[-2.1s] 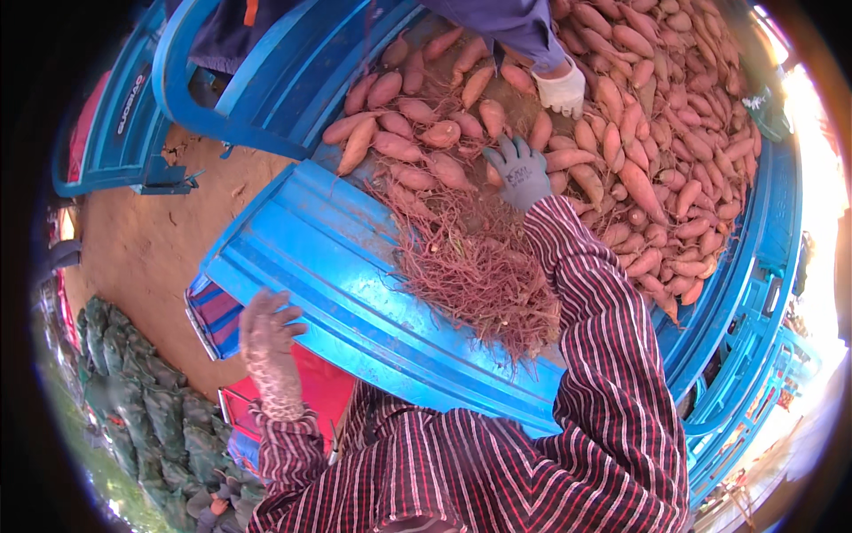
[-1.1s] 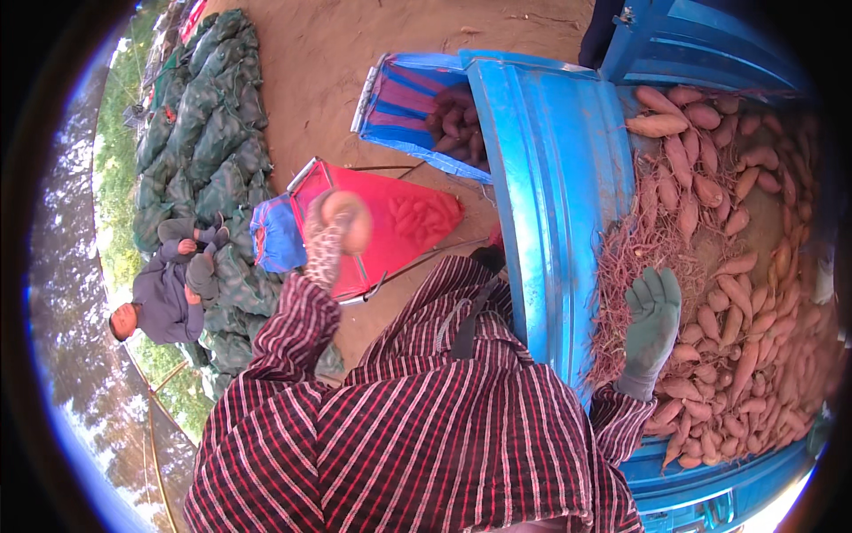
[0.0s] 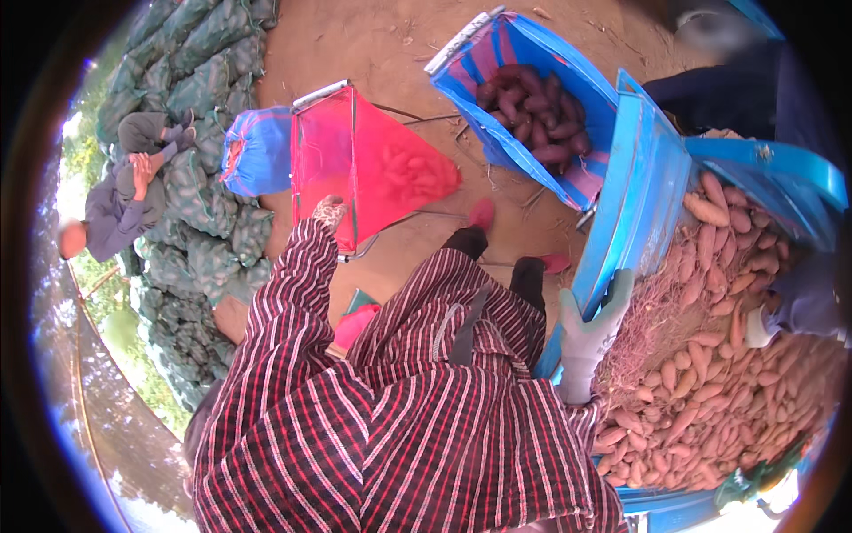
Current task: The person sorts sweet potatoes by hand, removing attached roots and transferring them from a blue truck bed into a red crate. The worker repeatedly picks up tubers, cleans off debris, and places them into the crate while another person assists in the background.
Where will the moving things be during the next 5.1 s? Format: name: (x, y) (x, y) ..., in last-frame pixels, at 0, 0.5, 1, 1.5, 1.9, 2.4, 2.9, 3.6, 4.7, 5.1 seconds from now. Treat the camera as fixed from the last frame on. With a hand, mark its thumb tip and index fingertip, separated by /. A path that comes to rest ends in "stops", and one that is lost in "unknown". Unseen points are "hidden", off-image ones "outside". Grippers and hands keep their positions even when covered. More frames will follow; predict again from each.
round sweet potato: hidden hidden (372, 192) hidden hidden hidden hidden (346, 185) (436, 504) (379, 391)
left hand: (346, 205)/(339, 202) (356, 214)/(357, 207) (376, 195)/(374, 193) (388, 178)/(384, 177) (388, 175)/(382, 175) (387, 178)/(381, 179) (370, 207)/(367, 210) (308, 187)/(343, 177) (597, 240)/(558, 258) (596, 227)/(573, 244)
right hand: (567, 292)/(623, 266) (487, 330)/(482, 295) (614, 185)/(643, 151) (663, 183)/(694, 153) (691, 207)/(732, 181) (707, 231)/(756, 204) (726, 288)/(786, 267) (609, 169)/(677, 141) (451, 520)/(463, 513) (396, 424)/(392, 418)

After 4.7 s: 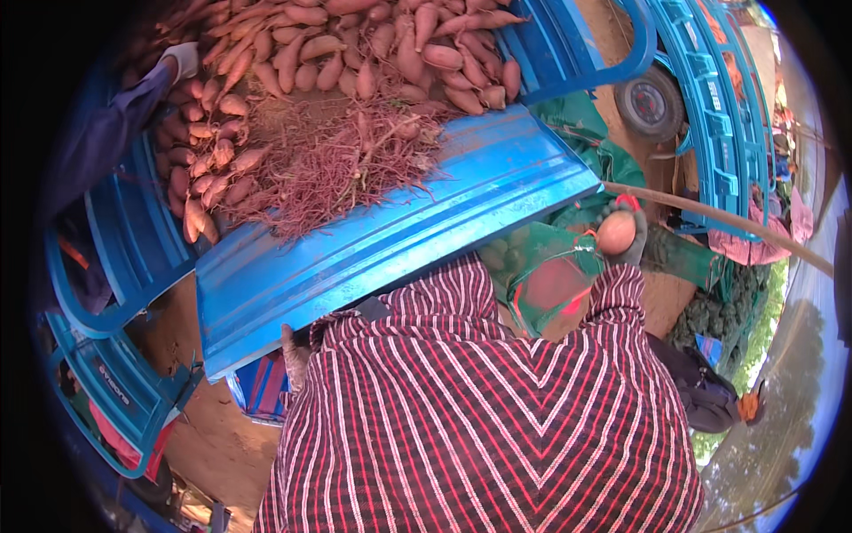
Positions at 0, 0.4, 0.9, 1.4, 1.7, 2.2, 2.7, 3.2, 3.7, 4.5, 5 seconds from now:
round sweet potato: (615, 233) (556, 295) hidden hidden hidden hidden hidden hidden hidden hidden hidden
long tapered sweet potato: (441, 57) (441, 57) (441, 57) (441, 57) (435, 39) (433, 68) (414, 122) (395, 137) (404, 162) (394, 185) (395, 216)
plump pink sweet potato: hidden hidden hidden hidden hidden (429, 88) (380, 148) (306, 185) (294, 206) (336, 209) (333, 228)
left hand: (281, 325)/(310, 323) (278, 327)/(300, 315) (294, 333)/(309, 317) (300, 345)/(313, 333) (295, 356)/(290, 359) (342, 215)/(338, 208) (342, 143)/(336, 120) (286, 186)/(308, 161) (264, 220)/(279, 196) (306, 208)/(327, 181) (304, 227)/(343, 197)
right hand: (634, 201)/(617, 191) (583, 265)/(582, 267) (506, 91)/(507, 84) (397, 60)/(431, 25) (406, 68)/(433, 28) (411, 63)/(419, 35) (397, 74)/(347, 99) (337, 103)/(335, 109) (336, 141)/(337, 146) (346, 121)/(329, 151) (332, 164)/(328, 158)

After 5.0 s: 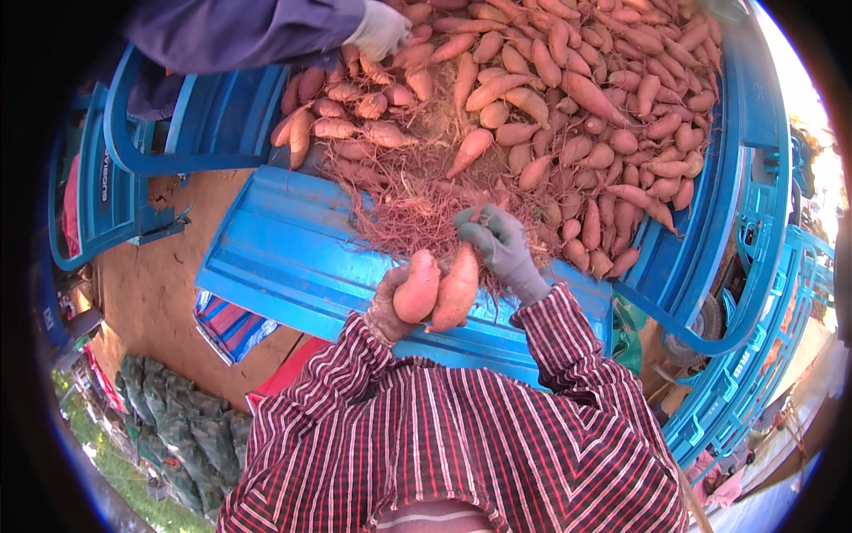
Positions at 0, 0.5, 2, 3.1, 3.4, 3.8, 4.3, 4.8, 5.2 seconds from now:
long tapered sweet potato: (455, 290) (373, 280) hidden hidden hidden hidden hidden hidden hidden
plump pink sweet potato: (417, 288) (341, 303) hidden hidden hidden hidden hidden hidden hidden
smooth oval sweet potato: hidden hidden hidden (485, 246) (486, 260) (521, 227) (492, 226) (530, 146) (491, 141)
small slender sweet potato: hidden hidden hidden (466, 217) (465, 206) (447, 212) stops
tangle of sweet potato roots: (429, 216) (429, 216) (429, 216) (413, 235) (405, 226) (430, 247) (416, 243) (422, 231) (425, 226)
left hand: (395, 265)/(445, 268) (318, 293)/(355, 272) (236, 326)/(240, 307) (410, 301)/(412, 280) (462, 246)/(460, 229) (450, 272)/(448, 254) (444, 289)/(439, 272) (454, 253)/(449, 232) (453, 263)/(448, 238)
right hand: (461, 233)/(462, 222) (467, 159)/(458, 134) (470, 184)/(471, 173) (445, 298)/(450, 279) (436, 312)/(438, 288) (524, 247)/(541, 230) (493, 240)/(510, 220) (541, 137)/(521, 134) (478, 149)/(491, 147)

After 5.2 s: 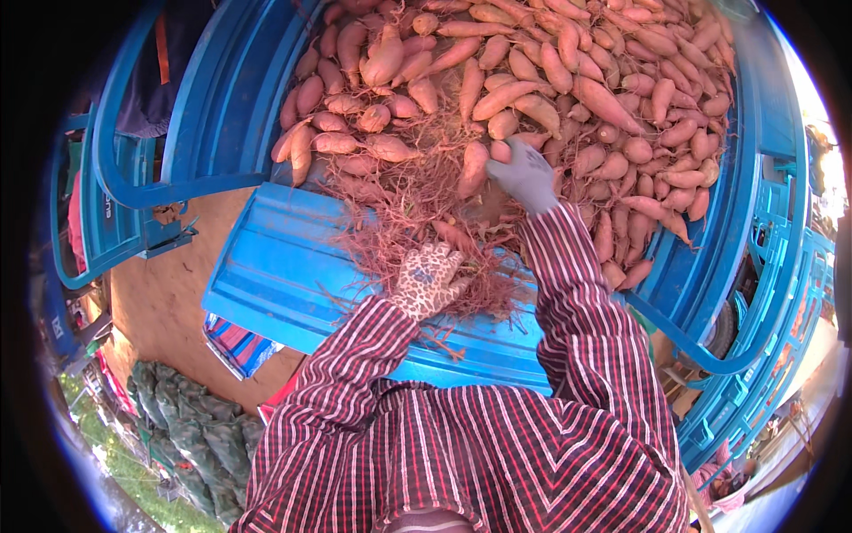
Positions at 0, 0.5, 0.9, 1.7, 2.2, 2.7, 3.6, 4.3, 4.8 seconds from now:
smooth oval sweet potato: (501, 152) (495, 171) (485, 196) (452, 226) (332, 322) (332, 334) hidden hidden hidden
oblong sweet potato: (473, 169) (473, 169) (440, 175) (311, 252) (325, 351) (310, 387) hidden hidden hidden
tangle of sweet potato roots: (433, 247) (385, 270) (385, 270) (385, 270) (385, 270) (385, 270) (373, 280) (446, 276) (416, 276)
left hand: (462, 282)/(458, 256) (446, 176)/(449, 171) (445, 174)/(449, 172) (281, 242)/(300, 222) (292, 316)/(313, 287) (268, 355)/(291, 322) (260, 345)/(270, 329) (361, 309)/(358, 287) (351, 299)/(351, 277)
right hand: (487, 161)/(501, 157) (470, 165)/(487, 147) (480, 160)/(456, 164) (479, 164)/(435, 176) (307, 287)/(297, 259) (308, 309)/(296, 290) (448, 263)/(447, 246) (438, 228)/(446, 217) (392, 159)/(409, 133)

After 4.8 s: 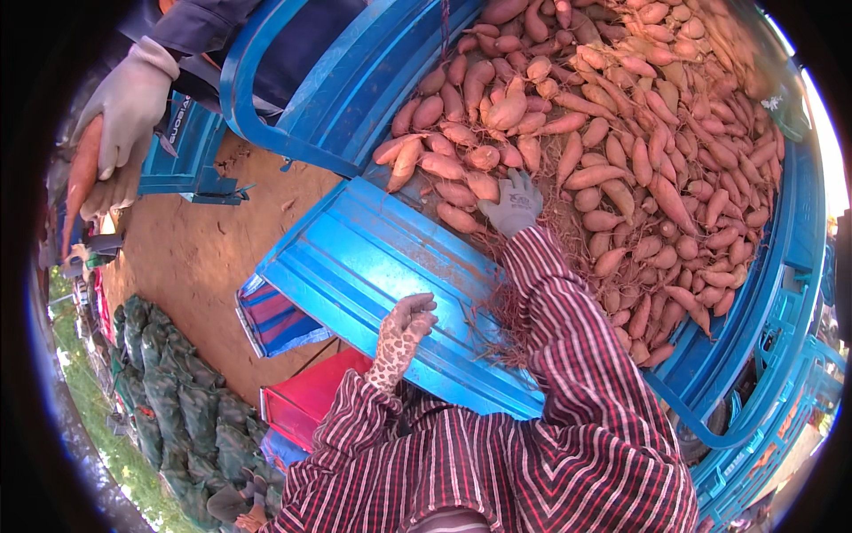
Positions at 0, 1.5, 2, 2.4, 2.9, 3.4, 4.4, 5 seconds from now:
teardrop sweet potato: (482, 185) (433, 311) (450, 303) (430, 301) (420, 330) (422, 325) (440, 306) (271, 341)
slim sweet potato: (458, 219) (459, 216) (465, 260) (429, 256) (419, 283) (422, 279) (409, 264) (248, 317)
short dusty sweet potato: (455, 193) (455, 193) (455, 193) (455, 193) (455, 193) (455, 193) (443, 253) (268, 311)
left hand: (428, 315)/(428, 294) (411, 270)/(427, 274) (462, 257)/(468, 246) (409, 256)/(437, 256) (392, 278)/(425, 280) (397, 274)/(430, 282) (426, 273)/(450, 260) (244, 313)/(258, 298)
right hand: (484, 198)/(504, 181) (479, 230)/(487, 217) (489, 294)/(500, 291) (479, 310)/(490, 291) (468, 213)/(479, 200) (537, 232)/(547, 214) (485, 254)/(479, 237) (551, 270)/(557, 248)

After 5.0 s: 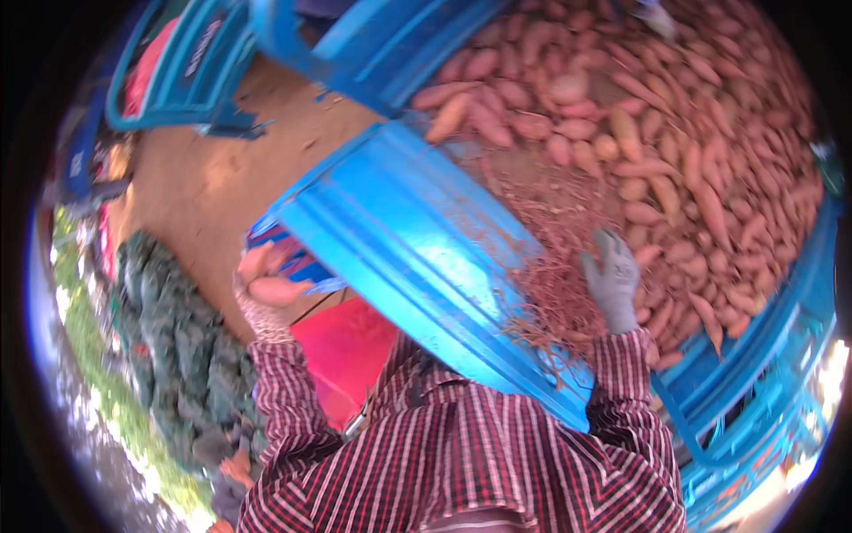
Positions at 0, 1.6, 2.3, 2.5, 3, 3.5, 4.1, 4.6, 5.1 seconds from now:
tangle of sweet potato roots: (559, 286) (559, 286) (579, 260) (575, 274) (567, 293) stops
elongated pink sweet potato: (490, 125) (490, 222) (456, 213) (434, 193) (476, 262) (512, 258) (503, 271) (328, 364) hidden
stubby sweet potato with broken tip: (531, 125) (531, 125) (531, 125) (531, 125) (531, 125) (531, 125) (531, 125) (531, 125) (526, 187)
small orange sweet potato: (586, 157) (586, 157) (586, 157) (586, 157) (568, 170) (562, 235) (487, 246) (286, 347) hidden
left hand: (251, 257)/(268, 241) (495, 207)/(502, 213) (469, 226)/(449, 195) (450, 215)/(432, 179) (476, 239)/(479, 226) (522, 236)/(519, 207) (508, 256)/(503, 243) (306, 338)/(301, 339) (304, 381)/(296, 380)
right hand: (587, 253)/(596, 231) (505, 265)/(512, 237) (502, 303)/(490, 290) (525, 283)/(520, 262) (566, 178)/(577, 155) (569, 244)/(562, 208) (501, 288)/(518, 278) (533, 293)/(542, 277) (533, 202)/(521, 181)

